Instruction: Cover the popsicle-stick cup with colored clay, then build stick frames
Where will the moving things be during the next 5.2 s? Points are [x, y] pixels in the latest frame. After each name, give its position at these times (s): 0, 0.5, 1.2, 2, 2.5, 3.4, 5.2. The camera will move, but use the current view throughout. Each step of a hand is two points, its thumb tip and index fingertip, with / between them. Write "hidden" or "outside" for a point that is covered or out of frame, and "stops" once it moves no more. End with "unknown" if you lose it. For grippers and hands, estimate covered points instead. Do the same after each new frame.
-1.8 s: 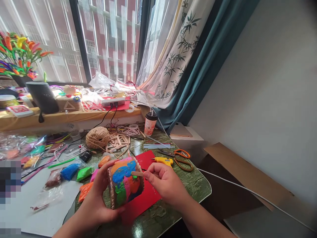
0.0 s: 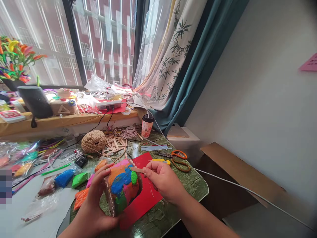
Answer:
multicolored clay-covered popsicle-stick cup: [123, 186] [120, 185] [121, 184] [116, 194] [108, 189] [99, 175] [129, 205]
wooden popsicle stick: [138, 170] [136, 172] [141, 167] [136, 171] [129, 176] [125, 187] [146, 162]
left hand: [122, 207]/[109, 171] [121, 206]/[108, 171] [120, 206]/[104, 166] [99, 183]/[114, 179] [92, 195]/[105, 167] [79, 180]/[97, 166] [101, 203]/[115, 184]
right hand: [139, 167]/[146, 175] [136, 169]/[142, 178] [145, 166]/[147, 177] [141, 168]/[139, 176] [133, 176]/[133, 189] [129, 186]/[127, 201] [131, 193]/[145, 179]

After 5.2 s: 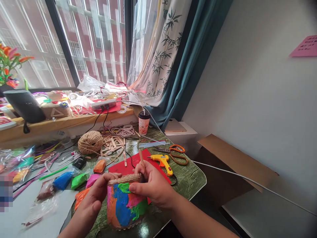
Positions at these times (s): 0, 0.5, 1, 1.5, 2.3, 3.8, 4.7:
multicolored clay-covered popsicle-stick cup: [126, 202] [117, 210] [116, 207] [113, 214] [111, 213] [110, 216] [111, 210]
wooden popsicle stick: [142, 159] [130, 167] [135, 162] [121, 198] [121, 193] [117, 198] [122, 193]
left hand: [98, 202]/[113, 183] [117, 191]/[108, 195] [106, 180]/[110, 190] [112, 179]/[111, 190] [109, 179]/[103, 196] [110, 185]/[104, 204] [109, 181]/[97, 198]
right hand: [127, 190]/[142, 176] [116, 198]/[134, 184] [138, 165]/[134, 176] [120, 195]/[132, 207] [120, 190]/[133, 201] [119, 195]/[129, 203] [122, 190]/[131, 201]

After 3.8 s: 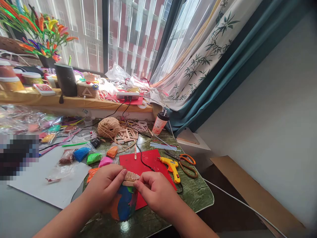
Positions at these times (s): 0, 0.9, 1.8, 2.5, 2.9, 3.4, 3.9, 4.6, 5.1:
multicolored clay-covered popsicle-stick cup: [123, 198] [124, 193] [123, 195] [122, 197] [125, 191] [121, 192] [120, 196] [121, 193] [122, 193]
wooden popsicle stick: [130, 184] [136, 181] [137, 179] [132, 181] [142, 172] [127, 179] [125, 181] [132, 183] [132, 184]
left hand: [127, 170]/[118, 185] [127, 166]/[112, 178] [125, 167]/[112, 179] [126, 168]/[115, 182] [126, 169]/[118, 177] [117, 161]/[115, 177] [122, 166]/[116, 181] [121, 162]/[114, 178] [124, 160]/[118, 177]
right hand: [133, 182]/[141, 193] [138, 178]/[142, 191] [140, 179]/[148, 189] [136, 181]/[143, 192] [142, 171]/[150, 183] [128, 178]/[134, 193] [130, 179]/[137, 191] [135, 180]/[142, 191] [133, 181]/[142, 195]

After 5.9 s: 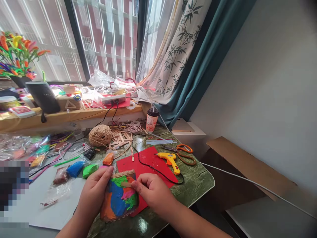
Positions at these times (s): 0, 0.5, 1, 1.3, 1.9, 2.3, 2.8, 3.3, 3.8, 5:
wooden popsicle stick: [128, 184] [130, 183] [131, 182] [131, 178] [124, 185] [124, 183] [125, 182] [131, 173] [127, 181] [137, 178]
left hand: [115, 166]/[116, 178] [109, 167]/[111, 174] [111, 167]/[112, 175] [111, 166]/[111, 176] [119, 170]/[118, 178] [115, 169]/[115, 177] [114, 167]/[116, 173] [112, 168]/[112, 176] [112, 168]/[113, 176] [110, 165]/[109, 174]
right hand: [129, 180]/[140, 193] [134, 179]/[140, 193] [137, 177]/[143, 191] [136, 172]/[143, 186] [124, 184]/[141, 190] [125, 182]/[142, 188] [127, 180]/[141, 187] [132, 172]/[147, 181] [128, 178]/[144, 184] [140, 174]/[153, 184]

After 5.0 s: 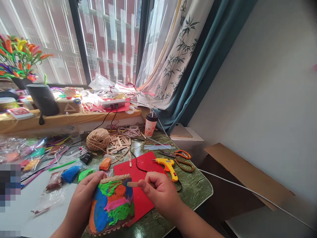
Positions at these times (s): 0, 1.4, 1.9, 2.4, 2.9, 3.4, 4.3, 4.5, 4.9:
multicolored clay-covered popsicle-stick cup: [112, 206] [110, 207] [108, 197] [109, 201] [112, 199] [113, 200] [117, 201] [123, 186] [121, 181]
wooden popsicle stick: [134, 184] [117, 197] [121, 179] [123, 182] [122, 182] [124, 181] [137, 164] [145, 160] [146, 158]
left hand: [107, 171]/[106, 180] [107, 171]/[107, 180] [99, 169]/[99, 177] [100, 170]/[100, 178] [102, 171]/[102, 175] [102, 171]/[103, 175] [102, 172]/[103, 189] [103, 172]/[111, 163] [120, 193]/[111, 159]
right hand: [137, 181]/[150, 192] [118, 192]/[138, 201] [124, 177]/[136, 191] [126, 179]/[135, 192] [125, 180]/[137, 192] [130, 175]/[137, 190] [127, 181]/[132, 179] [127, 183]/[135, 171] [129, 188]/[135, 167]

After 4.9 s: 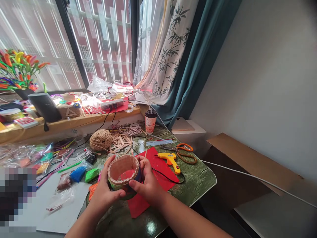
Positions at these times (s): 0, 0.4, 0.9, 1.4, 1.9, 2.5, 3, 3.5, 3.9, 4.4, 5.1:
multicolored clay-covered popsicle-stick cup: [124, 177] [126, 173] [118, 165] [126, 163] [126, 167] [125, 174] [127, 178] [128, 179] [128, 178] [120, 170] [121, 167]
wooden popsicle stick: [146, 154] [148, 149] [148, 153] [145, 153] [143, 154] [150, 161] [136, 173] [136, 170] [136, 168] [137, 164] [144, 163]
left hand: [123, 188]/[113, 157] [117, 184]/[115, 153] [124, 172]/[108, 155] [118, 170]/[117, 157] [123, 170]/[118, 160] [128, 182]/[116, 158] [128, 190]/[118, 161] [126, 188]/[121, 163] [123, 186]/[120, 162] [120, 176]/[108, 157] [129, 179]/[125, 162]
right hand: [131, 182]/[137, 163] [135, 171]/[141, 160] [138, 158]/[139, 160] [139, 158]/[134, 159] [134, 168]/[136, 161] [149, 154]/[147, 164] [139, 172]/[147, 180] [137, 169]/[137, 179] [137, 168]/[141, 182] [142, 169]/[140, 177] [146, 169]/[144, 180]

